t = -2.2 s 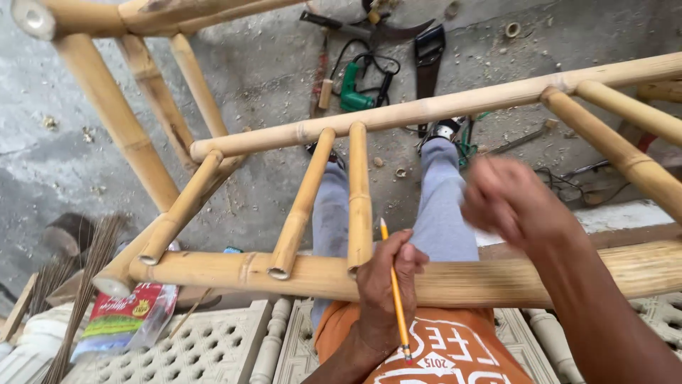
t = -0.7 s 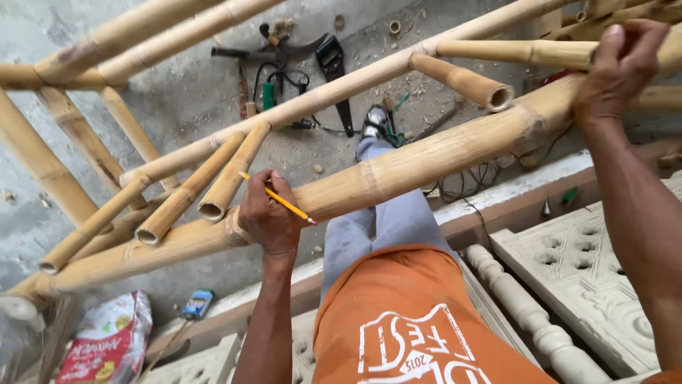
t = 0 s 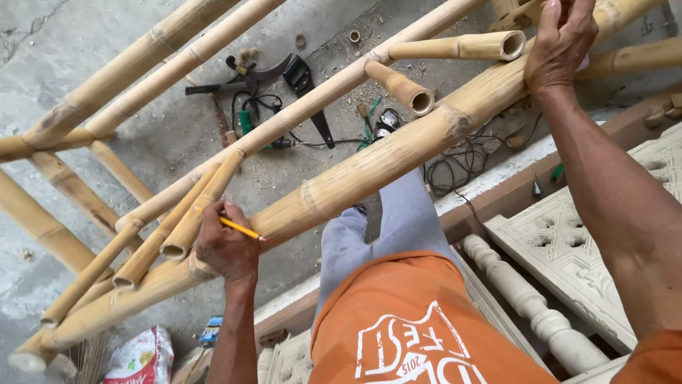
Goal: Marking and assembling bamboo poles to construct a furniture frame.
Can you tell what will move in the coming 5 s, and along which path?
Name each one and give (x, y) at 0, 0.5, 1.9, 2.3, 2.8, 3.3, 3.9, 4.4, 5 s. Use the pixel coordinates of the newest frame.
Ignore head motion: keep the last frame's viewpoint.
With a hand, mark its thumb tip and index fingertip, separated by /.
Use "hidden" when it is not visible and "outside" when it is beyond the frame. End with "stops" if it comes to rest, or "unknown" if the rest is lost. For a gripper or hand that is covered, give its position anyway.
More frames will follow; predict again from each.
yellow pencil: (239, 227) (235, 224) (258, 197) (258, 194) (250, 177) (322, 87) (372, 80) stops
short brownish bamboo pole: (399, 86) (399, 86) (399, 86) (399, 86) (399, 86) (409, 75) stops
left hand: (228, 202)/(224, 205) (230, 200)/(228, 205) (250, 176)/(247, 178) (250, 174)/(245, 173) (246, 159)/(236, 157) (313, 44)/(327, 54) (398, 48)/(409, 51) (421, 66)/(425, 65) (421, 66)/(425, 67)
right hand: (556, 18)/(556, 11) (565, 2)/(564, 16) outside (478, 34)/(468, 20) (412, 16)/(424, 15) (394, 76)/(405, 77) (391, 79)/(400, 84) stops

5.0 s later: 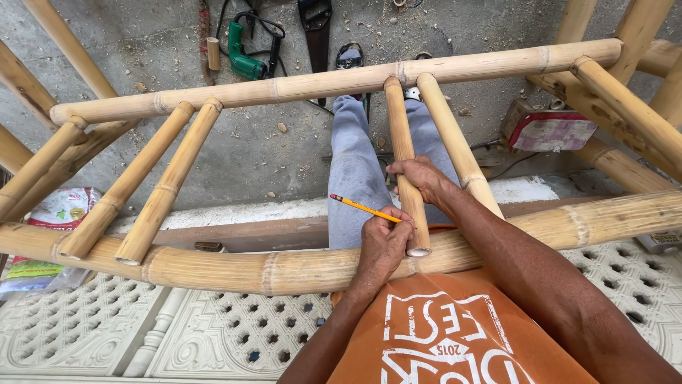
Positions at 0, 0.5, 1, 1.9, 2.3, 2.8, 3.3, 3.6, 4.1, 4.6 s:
yellow pencil: (368, 209) (371, 223) (368, 226) (338, 284) (335, 304) (333, 302) (328, 301) (312, 279) (359, 198) (372, 183)
short brownish bamboo pole: (406, 167) (407, 167) (406, 168) (408, 168) (401, 173) (423, 172) (373, 207) (391, 121) (398, 117) (405, 114)
left hand: (408, 224)/(412, 224) (412, 238)/(415, 239) (411, 244)/(415, 245) (330, 247)/(331, 238) (318, 263)/(312, 253) (308, 259)/(301, 250) (314, 257)/(309, 247) (316, 243)/(314, 233) (385, 194)/(380, 184) (404, 173)/(399, 173)
right hand: (388, 169)/(393, 174) (388, 169)/(392, 175) (389, 169)/(392, 174) (389, 158)/(395, 161) (386, 174)/(388, 176) (397, 167)/(401, 169) (357, 204)/(364, 208) (361, 119)/(372, 116) (378, 97)/(392, 96) (390, 86)/(403, 81)

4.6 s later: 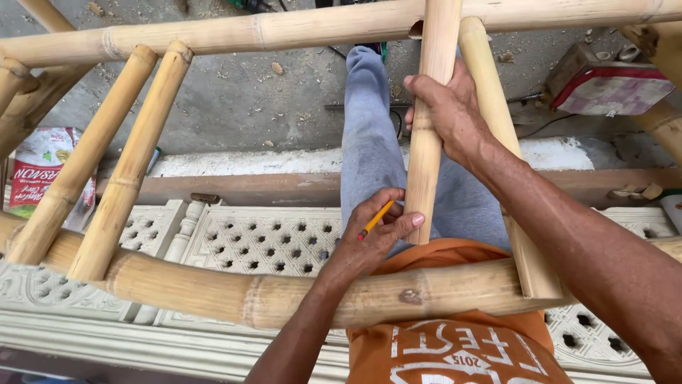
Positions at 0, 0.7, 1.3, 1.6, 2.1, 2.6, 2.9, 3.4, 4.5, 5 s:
yellow pencil: (376, 218) (391, 229) (398, 231) (397, 233) (398, 232) (398, 231) (373, 215) (394, 235) (440, 242) (402, 233)
short brownish bamboo pole: (430, 112) (434, 122) (431, 129) (429, 130) (423, 129) (423, 130) (424, 130) (423, 132) (420, 118) (421, 126)
left hand: (420, 215)/(413, 203) (421, 222)/(417, 210) (425, 235)/(424, 236) (425, 235)/(424, 237) (422, 236)/(422, 237) (420, 236)/(421, 235) (404, 221)/(408, 234) (418, 247)/(413, 255) (449, 256)/(436, 268) (420, 246)/(422, 254)
right hand: (414, 76)/(433, 64) (414, 84)/(428, 82) (408, 100)/(421, 100) (405, 101)/(419, 99) (399, 102)/(414, 98) (399, 103)/(416, 95) (400, 105)/(416, 99) stops

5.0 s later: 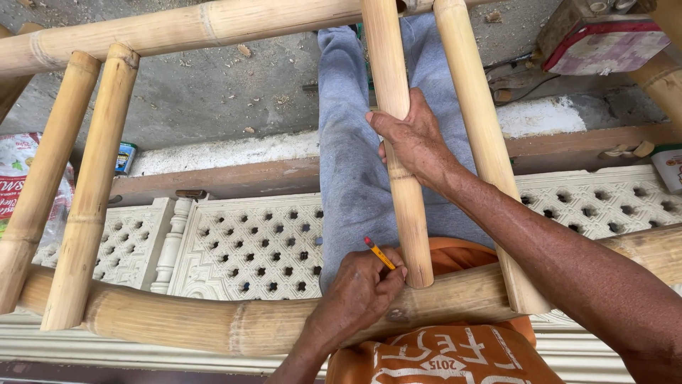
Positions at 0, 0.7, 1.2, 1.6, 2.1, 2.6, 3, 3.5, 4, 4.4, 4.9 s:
yellow pencil: (383, 256) (449, 242) (389, 248) (380, 267) (383, 270) (348, 272) (360, 308) (392, 290) (413, 338) (424, 323) (398, 348)
short brownish bamboo pole: (396, 133) (391, 126) (393, 130) (394, 131) (395, 131) (369, 150) (390, 206) (416, 191) (397, 177) (394, 163) (404, 192)
left hand: (402, 270)/(404, 277) (445, 269)/(432, 275) (403, 263)/(398, 265) (409, 283)/(408, 280) (410, 284)/(410, 282) (383, 249)/(361, 231) (401, 295)/(379, 272) (436, 278)/(409, 258) (440, 332)/(390, 289) (425, 308)/(402, 279) (414, 319)/(393, 276)
right hand: (371, 114)/(388, 105) (369, 114)/(387, 103) (370, 116)/(387, 106) (371, 116)/(389, 105) (371, 117)/(389, 106) (339, 131)/(355, 129) (364, 149)/(372, 153) (385, 124)/(388, 138) (377, 120)/(381, 135) (379, 109)/(387, 116) (453, 119)/(479, 82)

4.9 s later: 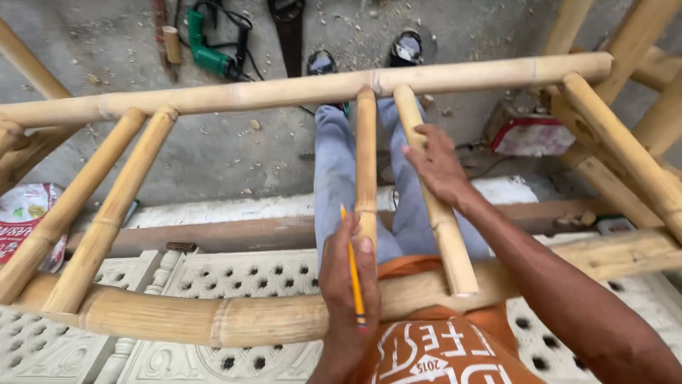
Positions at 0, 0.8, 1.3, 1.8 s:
yellow pencil: (353, 267) (374, 271) (378, 265) (383, 258)
short pale bamboo pole: (433, 189) (418, 188) (423, 190) (425, 189)
left hand: (364, 242)/(350, 214) (396, 246)/(403, 235) (413, 247)/(418, 242) (427, 265)/(426, 264)
right hand: (404, 150)/(420, 127) (404, 191)/(407, 200) (407, 191)/(411, 202) (410, 203)/(414, 208)

